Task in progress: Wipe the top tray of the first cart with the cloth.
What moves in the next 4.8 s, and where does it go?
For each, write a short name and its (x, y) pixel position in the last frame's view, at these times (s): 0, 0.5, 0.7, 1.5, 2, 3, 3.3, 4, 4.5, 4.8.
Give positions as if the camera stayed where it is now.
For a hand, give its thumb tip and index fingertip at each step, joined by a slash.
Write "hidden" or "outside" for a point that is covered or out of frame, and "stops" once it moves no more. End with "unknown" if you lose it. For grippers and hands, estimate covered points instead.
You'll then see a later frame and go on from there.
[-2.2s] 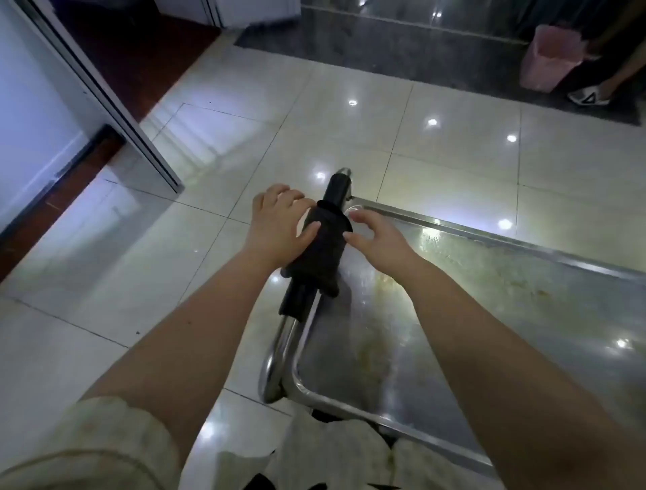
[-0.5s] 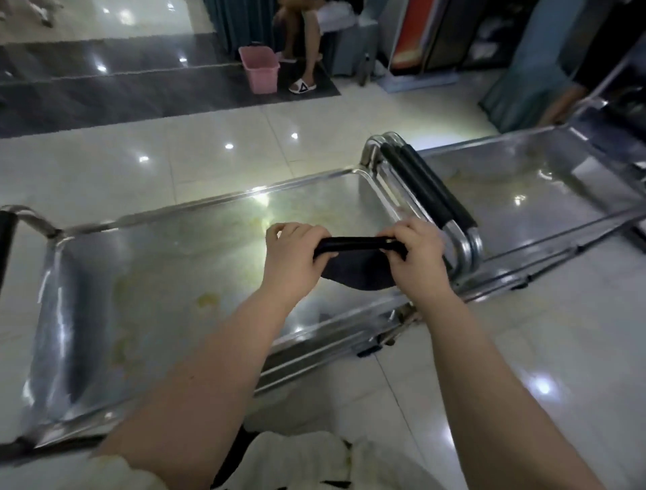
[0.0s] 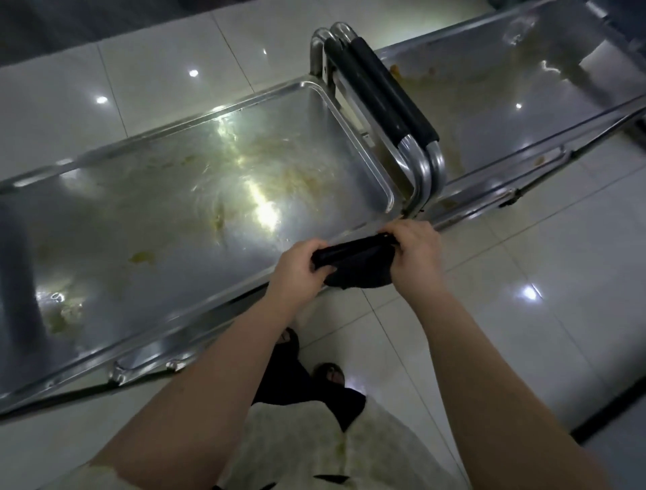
black folded cloth with hanging loop: (356, 262) (342, 214) (337, 213) (302, 129) (344, 199) (325, 150) (297, 105) (314, 221) (244, 121) (303, 231)
left hand: (331, 267)/(331, 254) (309, 205)/(307, 181) (284, 196)/(278, 174) (251, 170)/(241, 154) (251, 168)/(240, 152) (250, 171)/(241, 155) (250, 171)/(242, 155) (199, 178)/(186, 164) stops
right hand: (399, 252)/(381, 234) (374, 183)/(354, 165) (335, 198)/(333, 176) (282, 140)/(279, 119) (325, 214)/(318, 194) (308, 164)/(303, 141) (278, 120)/(279, 98) (296, 242)/(284, 217) (221, 139)/(220, 117) (281, 253)/(272, 227)

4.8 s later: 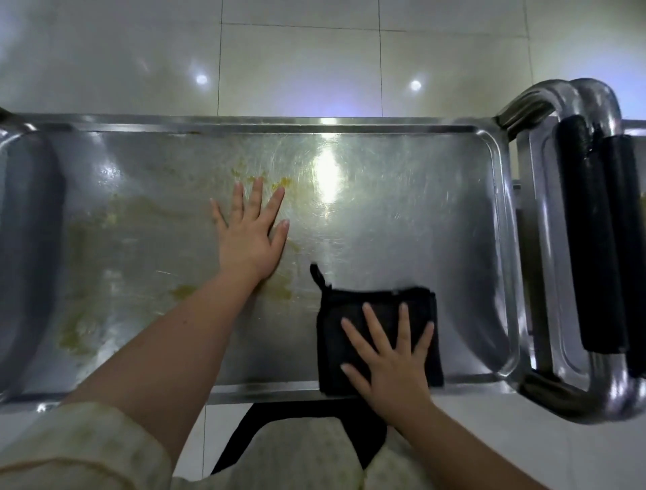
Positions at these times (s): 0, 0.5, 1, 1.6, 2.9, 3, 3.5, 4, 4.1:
black folded cloth with hanging loop: (378, 341) (346, 168) (454, 184) (456, 235) (474, 342) (457, 340) (274, 344) (266, 201) (267, 165)
left hand: (284, 217)/(277, 187) (284, 216)/(276, 183) (283, 217)/(276, 185) (277, 217)/(274, 185) (238, 263)/(234, 229) (237, 263)/(232, 228) (190, 255)/(186, 221) (183, 235)/(179, 203) (183, 236)/(177, 203)
right hand: (343, 366)/(345, 320) (309, 177)/(319, 140) (415, 185)/(435, 152) (418, 238)/(437, 204) (440, 353)/(452, 307) (418, 356)/(431, 310) (250, 377)/(242, 331) (243, 219)/(248, 181) (242, 185)/(250, 148)

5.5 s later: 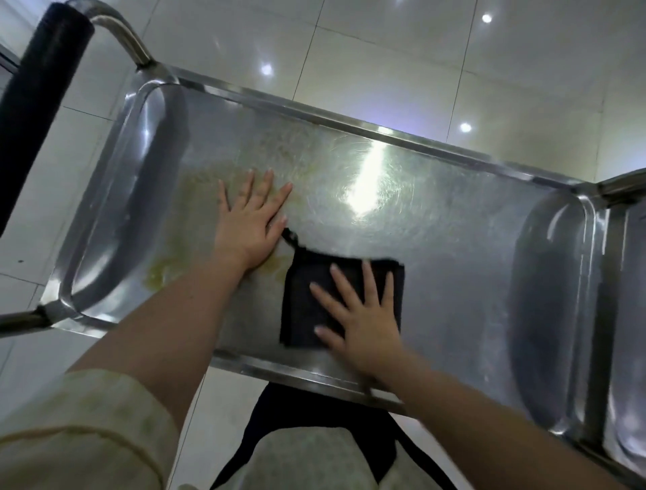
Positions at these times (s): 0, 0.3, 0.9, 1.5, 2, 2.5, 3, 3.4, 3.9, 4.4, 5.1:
black folded cloth with hanging loop: (342, 301) (368, 167) (325, 301) (291, 329) (302, 146) (258, 302) (312, 141) (413, 185) (320, 173) (281, 216) (250, 263)
left hand: (283, 214)/(286, 183) (282, 212)/(284, 181) (281, 216)/(285, 182) (219, 187)/(227, 155) (219, 184)/(227, 152) (218, 185)/(227, 153) (220, 183)/(225, 149) (222, 182)/(228, 149) (221, 183)/(226, 147) (219, 180)/(224, 146) (222, 187)/(226, 153)
right hand: (316, 328)/(315, 284) (338, 180)/(352, 145) (289, 318)/(310, 278) (258, 348)/(269, 305) (268, 158)/(285, 124) (219, 325)/(236, 281) (277, 150)/(298, 118) (378, 183)/(406, 161) (287, 184)/(306, 150) (249, 236)/(264, 197) (215, 288)/(223, 245)

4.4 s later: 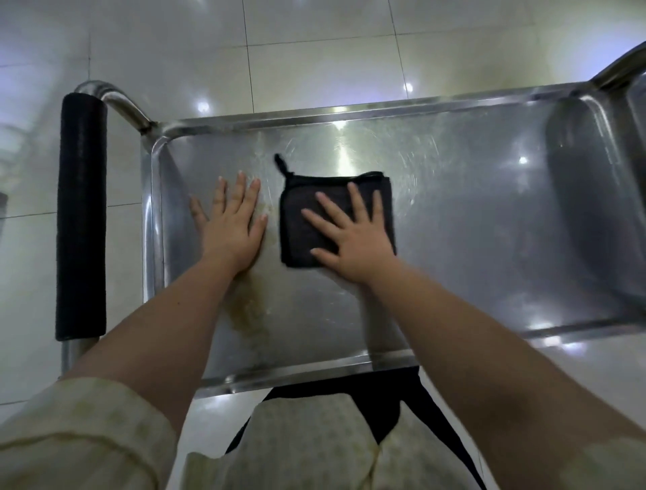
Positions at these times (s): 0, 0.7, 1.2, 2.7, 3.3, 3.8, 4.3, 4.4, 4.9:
black folded cloth with hanging loop: (336, 220) (327, 275) (428, 266) (298, 320) (238, 201) (232, 213) (254, 216) (257, 223) (310, 163)
left hand: (262, 212)/(253, 179) (268, 217)/(258, 184) (270, 217)/(260, 185) (333, 333)/(318, 293) (276, 213)/(262, 178) (271, 219)/(256, 185) (292, 232)/(286, 194) (293, 240)/(287, 202) (357, 168)/(342, 132)
right hand: (316, 250)/(311, 210) (306, 310)/(294, 269) (401, 295)/(399, 250) (335, 223)/(335, 190) (327, 219)/(328, 188) (322, 189)/(327, 160) (326, 183)/(327, 156) (326, 184)/(326, 158) (416, 189)/(420, 162)

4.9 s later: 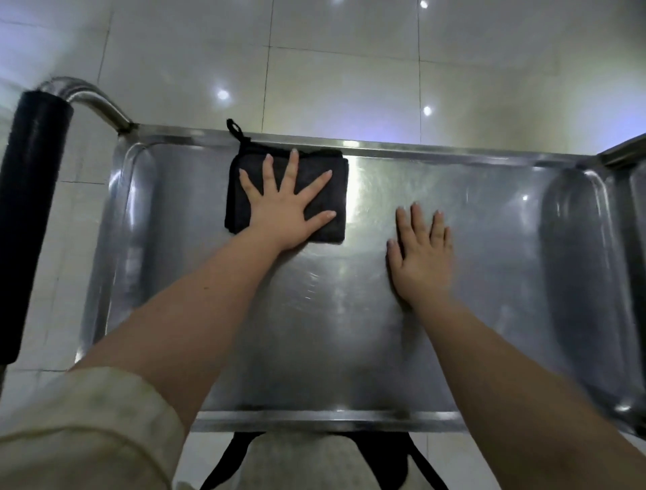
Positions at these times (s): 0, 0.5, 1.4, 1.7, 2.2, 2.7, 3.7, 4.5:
black folded cloth with hanging loop: (287, 194) (310, 322) (343, 334) (335, 284) (380, 335) (298, 360) (409, 362) (235, 326)
left hand: (334, 208)/(326, 167) (356, 350)/(345, 303) (387, 353)/(372, 310) (381, 293)/(363, 252) (430, 338)/(418, 296) (348, 345)/(322, 306) (463, 370)/(446, 323) (285, 308)/(256, 273)
right hand: (393, 239)/(403, 210) (391, 241)/(402, 207) (417, 265)/(423, 228) (413, 292)/(421, 255) (446, 323)/(447, 287) (468, 337)/(474, 301) (476, 337)/(477, 298) (392, 323)/(388, 285)

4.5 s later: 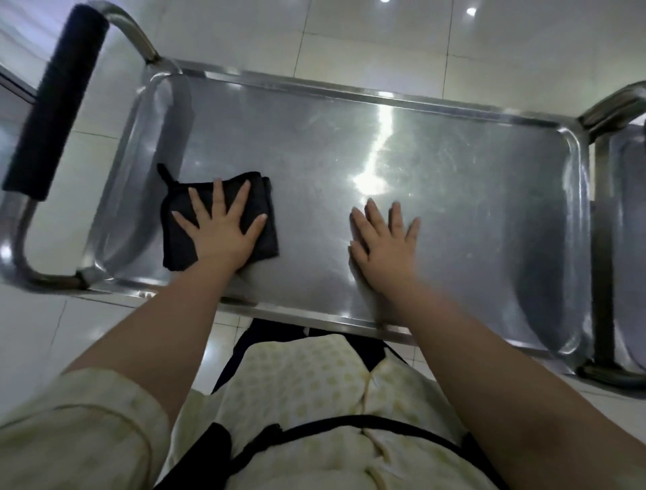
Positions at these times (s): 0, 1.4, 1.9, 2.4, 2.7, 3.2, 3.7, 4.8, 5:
black folded cloth with hanging loop: (219, 222) (174, 104) (153, 194) (181, 132) (190, 118) (168, 197) (129, 228) (311, 268) (255, 255)
left hand: (263, 215)/(243, 183) (214, 106)/(207, 74) (197, 201)/(191, 164) (223, 135)/(218, 102) (231, 124)/(227, 91) (212, 205)/(206, 169) (175, 234)/(166, 198) (359, 280)/(345, 235) (305, 260)/(284, 218)
right hand: (354, 239)/(356, 208) (237, 175)/(244, 146) (234, 171)/(244, 142) (246, 170)/(264, 140) (246, 170)/(263, 139) (271, 206)/(285, 179) (272, 224)/(285, 194) (385, 269)/(385, 237) (435, 267)/(438, 233)

